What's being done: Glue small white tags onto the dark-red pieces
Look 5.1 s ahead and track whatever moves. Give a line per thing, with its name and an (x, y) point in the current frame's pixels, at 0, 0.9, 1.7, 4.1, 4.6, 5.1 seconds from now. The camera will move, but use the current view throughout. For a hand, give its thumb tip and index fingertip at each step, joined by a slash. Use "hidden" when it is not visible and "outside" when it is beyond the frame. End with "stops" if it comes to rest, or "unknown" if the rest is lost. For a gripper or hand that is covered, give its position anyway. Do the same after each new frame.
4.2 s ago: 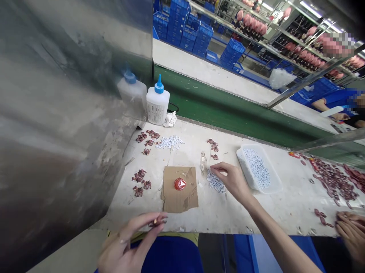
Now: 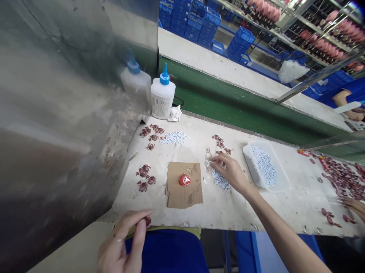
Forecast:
dark-red plastic piece: (147, 221) (158, 193) (173, 211) (209, 143) stops
small white tag: (209, 160) (190, 179) (188, 202) hidden hidden hidden
small white tag: hidden hidden hidden (206, 159) (195, 177) (190, 180)
left hand: (143, 221)/(149, 212) (162, 197)/(163, 187) (178, 209)/(181, 201) unknown
right hand: (213, 162)/(211, 162) (195, 181)/(191, 183) (193, 204)/(190, 205) (208, 162)/(208, 164) (198, 179)/(195, 180) (197, 182)/(191, 183)

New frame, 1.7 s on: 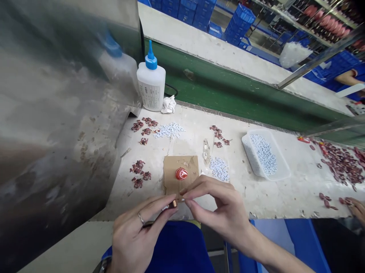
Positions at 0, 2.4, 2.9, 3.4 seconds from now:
dark-red plastic piece: (171, 206) (206, 134) stops
small white tag: hidden (203, 151) (191, 171) (187, 174)
right hand: (188, 201)/(183, 202) (206, 154)/(205, 156) (194, 173)/(192, 174) (193, 176)/(187, 177)

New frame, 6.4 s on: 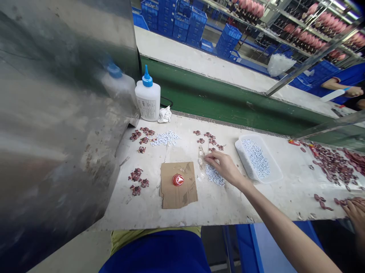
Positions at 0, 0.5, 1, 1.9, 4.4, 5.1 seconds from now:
dark-red plastic piece: hidden hidden (131, 230) (167, 202) (200, 128) (200, 128)
small white tag: (203, 157) (188, 181) (183, 180) (185, 183) hidden hidden
right hand: (206, 159)/(204, 161) (191, 180)/(190, 181) (189, 181)/(185, 182) (190, 185)/(187, 186) (215, 161)/(212, 162) (212, 162)/(210, 164)

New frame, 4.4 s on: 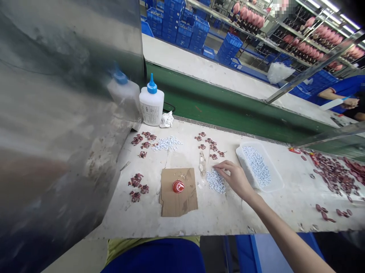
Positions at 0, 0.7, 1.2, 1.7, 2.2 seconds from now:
dark-red plastic piece: hidden hidden (159, 218) (159, 211) (173, 216)
small white tag: hidden (211, 166) (185, 186) (184, 186) (182, 211)
right hand: (216, 167)/(213, 169) (213, 169)/(211, 171) (190, 186)/(186, 188) (190, 188)/(185, 189) (186, 217)/(182, 216)

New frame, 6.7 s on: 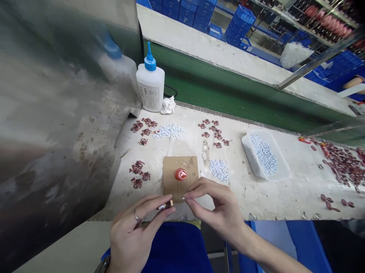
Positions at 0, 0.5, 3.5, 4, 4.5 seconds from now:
dark-red plastic piece: (166, 206) (169, 208) (222, 123) stops
small white tag: (183, 198) (180, 205) hidden hidden hidden
right hand: (188, 200)/(185, 202) (185, 211)/(181, 211) (197, 171)/(194, 172) (191, 175)/(187, 176) (196, 176)/(195, 177)

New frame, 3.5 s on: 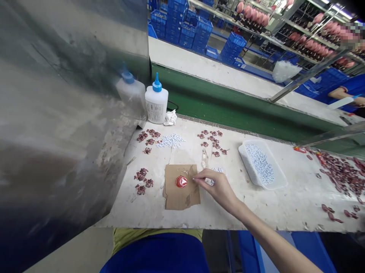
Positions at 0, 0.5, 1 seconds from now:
right hand: (197, 178)/(195, 179) (192, 182)/(188, 183) (196, 182)/(195, 183)

